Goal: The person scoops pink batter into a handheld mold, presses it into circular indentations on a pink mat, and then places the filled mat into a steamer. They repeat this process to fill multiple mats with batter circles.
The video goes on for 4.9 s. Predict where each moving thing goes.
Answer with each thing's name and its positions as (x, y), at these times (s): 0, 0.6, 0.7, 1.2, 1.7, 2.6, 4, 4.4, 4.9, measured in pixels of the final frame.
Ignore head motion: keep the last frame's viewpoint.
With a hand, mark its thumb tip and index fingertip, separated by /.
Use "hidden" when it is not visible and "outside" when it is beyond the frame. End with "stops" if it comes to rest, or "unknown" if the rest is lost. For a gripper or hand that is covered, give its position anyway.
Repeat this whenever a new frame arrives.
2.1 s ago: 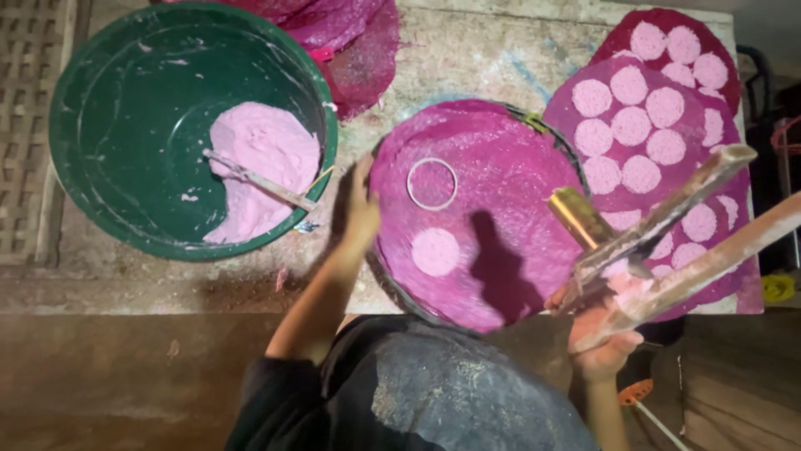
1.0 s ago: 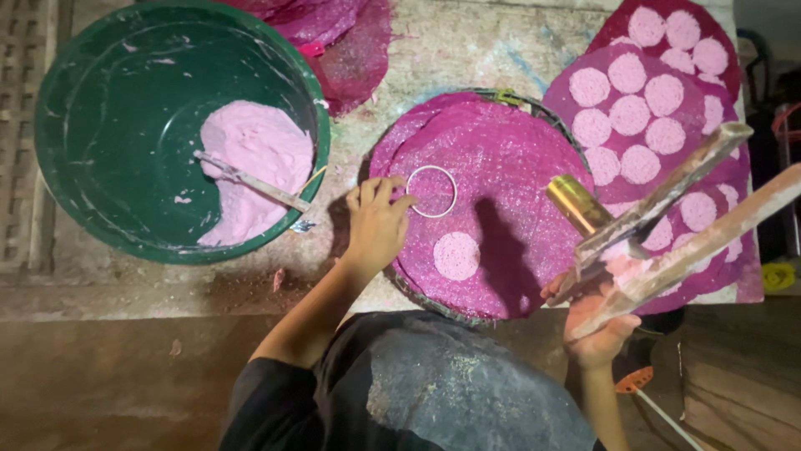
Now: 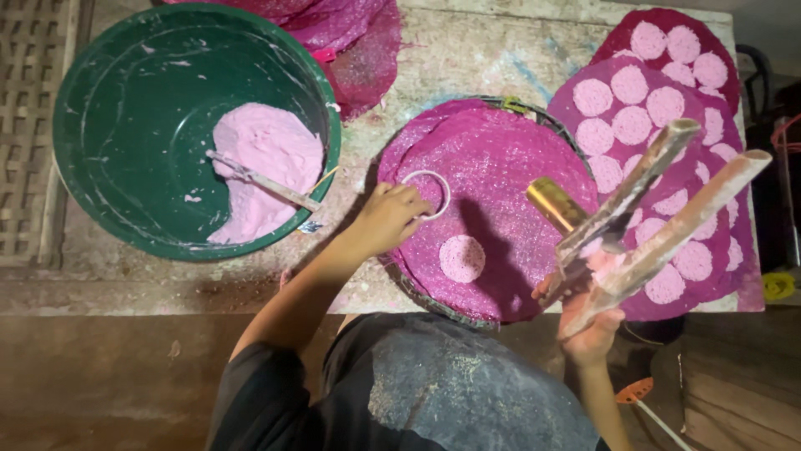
wooden dough press with brass nozzle: (601, 251) (599, 252) (597, 251) (574, 233) (469, 185) (453, 175) (592, 211) (620, 226) (537, 381)
white plastic ring: (425, 194) (438, 195) (439, 198) (448, 209) (445, 205) (445, 205) (449, 202) (460, 135) (460, 135)
left hand: (421, 221)/(429, 211) (433, 224)/(447, 210) (432, 226)/(444, 214) (466, 223)/(469, 185) (363, 109)/(388, 129) (354, 98)/(375, 122) (449, 232)/(449, 163) (524, 223)/(551, 126) (518, 389)/(532, 361)
right hand: (622, 315)/(580, 256) (620, 317)/(576, 259) (619, 316)/(576, 258) (592, 289)/(551, 257) (513, 191)/(520, 230) (482, 191)/(489, 193) (617, 262)/(560, 252) (613, 279)/(578, 275) (605, 423)/(597, 355)

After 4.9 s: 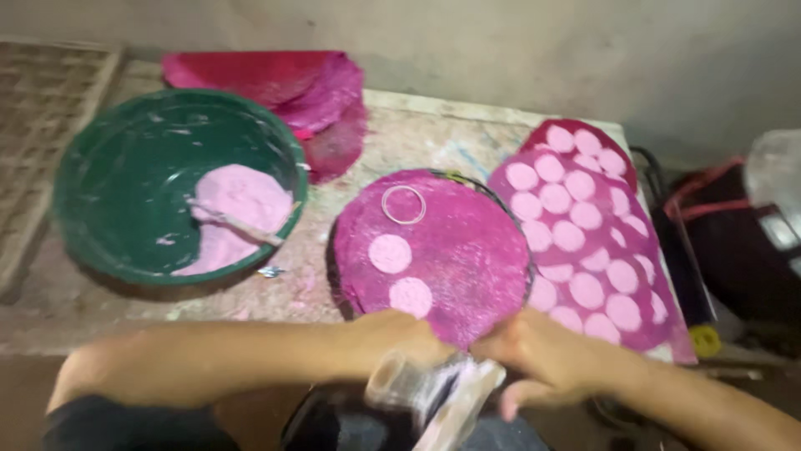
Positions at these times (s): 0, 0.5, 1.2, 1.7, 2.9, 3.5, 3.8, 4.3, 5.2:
wooden dough press with brass nozzle: (444, 395) (257, 297) (171, 252) (154, 210) (102, 188) (159, 223) (153, 207) (121, 199) (122, 197)
batter-coated spatula: (237, 223) (237, 223) (237, 223) (237, 223) (257, 241) (156, 224) (135, 207) (101, 192) (112, 194)
left hand: (428, 404)/(444, 381) (199, 306)/(230, 302) (209, 298)/(226, 272) (156, 248)/(156, 226) (132, 193)/(90, 158) (177, 247)/(182, 210) (182, 224)/(162, 185) (144, 228)/(133, 193) (148, 234)/(116, 171)
right hand: (495, 422)/(496, 368) (405, 275)/(403, 267) (226, 246)/(179, 251) (236, 197)/(198, 172) (288, 245)/(280, 242) (204, 229)/(193, 217) (185, 215)/(184, 205) (199, 195)/(170, 177) (210, 215)/(192, 193)

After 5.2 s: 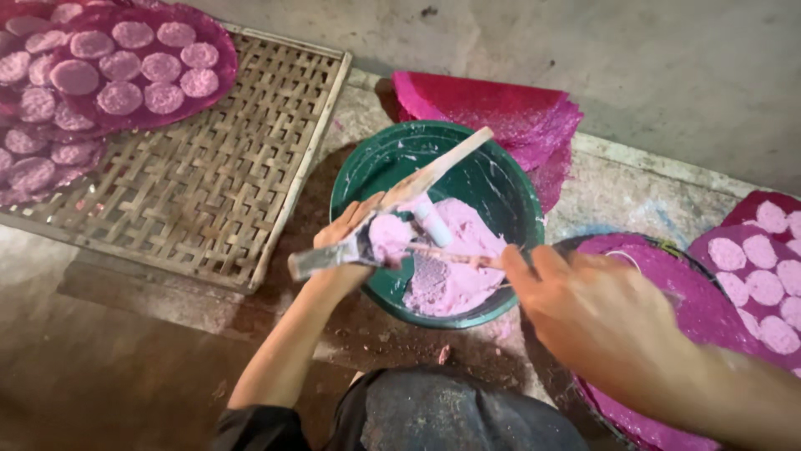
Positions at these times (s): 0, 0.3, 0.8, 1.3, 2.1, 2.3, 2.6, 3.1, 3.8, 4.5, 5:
wooden dough press with brass nozzle: (386, 228) (413, 240) (381, 202) (382, 190) (580, 349) (619, 426) (675, 424) (711, 407) (754, 417) (667, 390) (696, 374)
white plastic ring: (621, 264) (621, 264) (621, 264) (621, 264) (621, 264) (621, 264) (621, 264) (621, 264) (583, 331) (605, 341) (605, 341)
batter-coated spatula: (451, 257) (426, 260) (423, 245) (429, 255) (460, 291) (467, 299) stops
round turntable tray topped with pink mesh mats: (663, 338) (663, 338) (663, 338) (663, 338) (663, 338) (663, 338) (663, 338) (625, 336) (651, 329) stops
left hand: (400, 268)/(386, 202) (428, 260)/(433, 215) (398, 216)/(381, 176) (399, 208)/(357, 152) (546, 370)/(557, 343) (593, 416)/(600, 391) (640, 418)/(650, 404) (585, 268)/(574, 241) (562, 372)/(573, 304) (608, 274)/(638, 281) (635, 297)/(672, 273)
right hand: (541, 297)/(511, 264) (453, 278)/(450, 257) (435, 268)/(428, 232) (445, 272)/(438, 247) (692, 351)/(692, 281) outside outside outside/(692, 431) outside/(695, 415) outside/(636, 421) (778, 434)/(709, 427)

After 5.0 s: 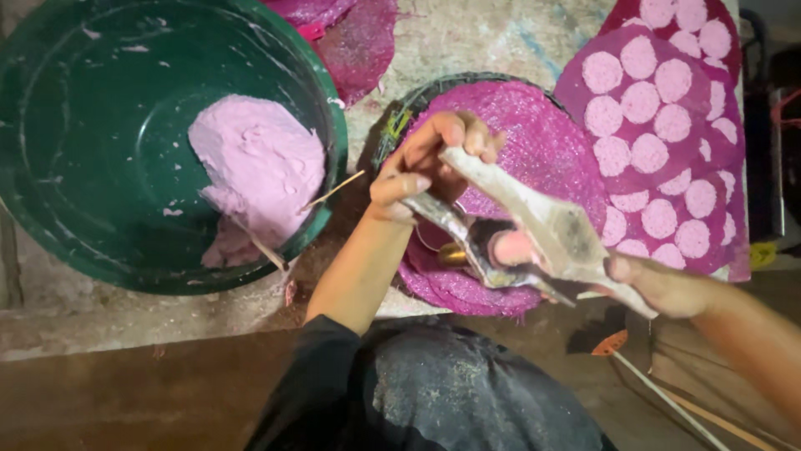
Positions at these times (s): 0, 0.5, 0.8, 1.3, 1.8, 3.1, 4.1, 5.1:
wooden dough press with brass nozzle: (526, 238) (498, 218) (473, 210) (488, 199) (490, 204) (642, 259) (568, 250) (482, 204)
white plastic ring: (438, 228) (438, 228) (438, 228) (438, 228) (438, 228) (447, 175) (448, 215) (447, 215)
left hand: (417, 187)/(458, 141) (386, 145)/(407, 126) (349, 133)/(376, 126) (386, 100)/(416, 99) (387, 109)/(421, 107) (441, 210)/(429, 127) (452, 242)/(449, 196) (379, 119)/(397, 139)
right hand: (613, 265)/(567, 266) (574, 234)/(546, 241) (531, 238)/(510, 259) (534, 231)/(512, 243) (538, 230)/(522, 261) (657, 343)/(637, 249) (587, 291)/(555, 271) (523, 220)/(529, 251)

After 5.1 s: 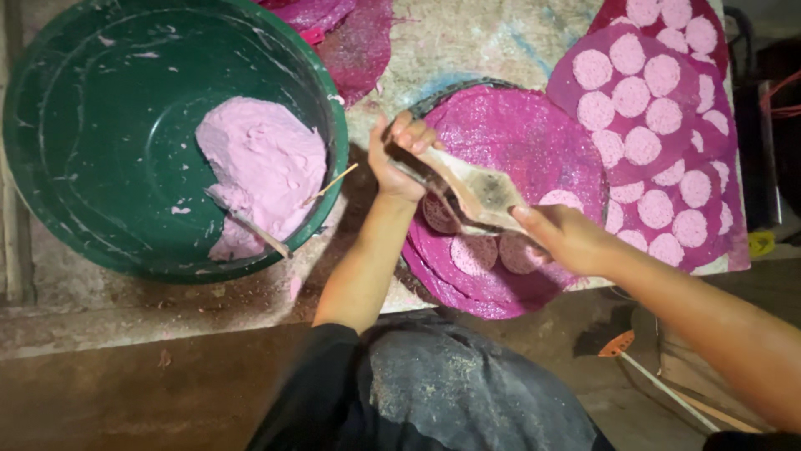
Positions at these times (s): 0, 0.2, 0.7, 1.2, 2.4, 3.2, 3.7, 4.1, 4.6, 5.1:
wooden dough press with brass nozzle: (478, 195) (485, 180) (476, 192) (478, 173) (612, 247) (604, 246) (601, 249) (603, 250) (610, 248) (594, 252)
white plastic ring: (446, 208) (446, 208) (446, 208) (446, 208) (447, 205) (446, 206) (444, 205) (445, 206) (460, 162) (447, 186)
left hand: (377, 116)/(395, 135) (385, 90)/(401, 115) (376, 100)/(397, 124) (381, 78)/(402, 107) (440, 235)/(465, 213) (427, 247)/(453, 228) (432, 240)/(456, 217) (438, 235)/(444, 173) (453, 199)/(446, 120) (413, 197)/(418, 167)
right hand: (519, 208)/(527, 241) (523, 200)/(529, 216) (514, 205)/(515, 236) (512, 190)/(512, 190) (627, 301)/(590, 253) (616, 297)/(578, 262) (616, 301)/(579, 260) (616, 303)/(577, 262) (621, 300)/(578, 268) (612, 301)/(561, 283)

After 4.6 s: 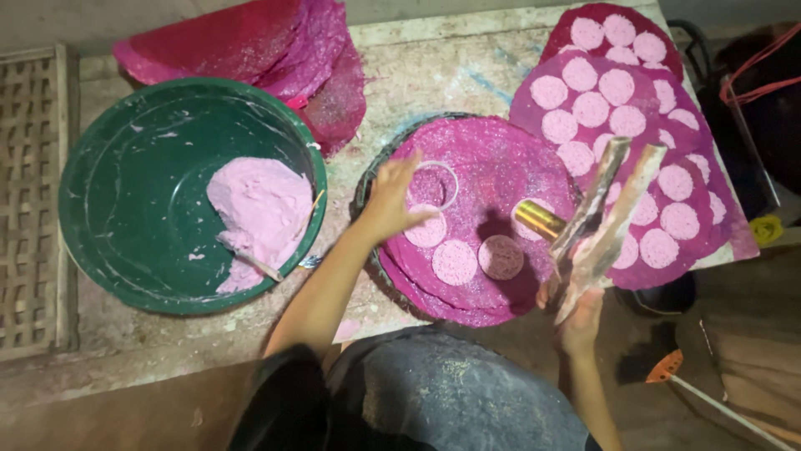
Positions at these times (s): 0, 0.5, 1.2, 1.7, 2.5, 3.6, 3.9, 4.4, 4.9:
wooden dough press with brass nozzle: (586, 244) (576, 252) (460, 228) (431, 197) (451, 196) (304, 394) (205, 292) (157, 200) (120, 188)
white plastic ring: (433, 185) (425, 207) stops
batter-coated spatula: (253, 259) (253, 259) (253, 259) (253, 259) (253, 259) (253, 259) (259, 249) (267, 235) (252, 182)
left hand: (435, 220)/(417, 152) (399, 223)/(399, 196) (399, 147)/(417, 144) (356, 133)/(367, 150) (382, 131)/(389, 148) (292, 358)/(304, 343) (171, 305)/(197, 283) (177, 212)/(125, 177) (143, 191)/(65, 162)
right hand: (603, 292)/(563, 269) (600, 296)/(552, 287) (499, 235)/(492, 272) (464, 207)/(469, 214) (484, 204)/(489, 216) (354, 386)/(376, 369) (301, 240)/(309, 237) (278, 259)/(278, 238) (290, 204)/(279, 189)

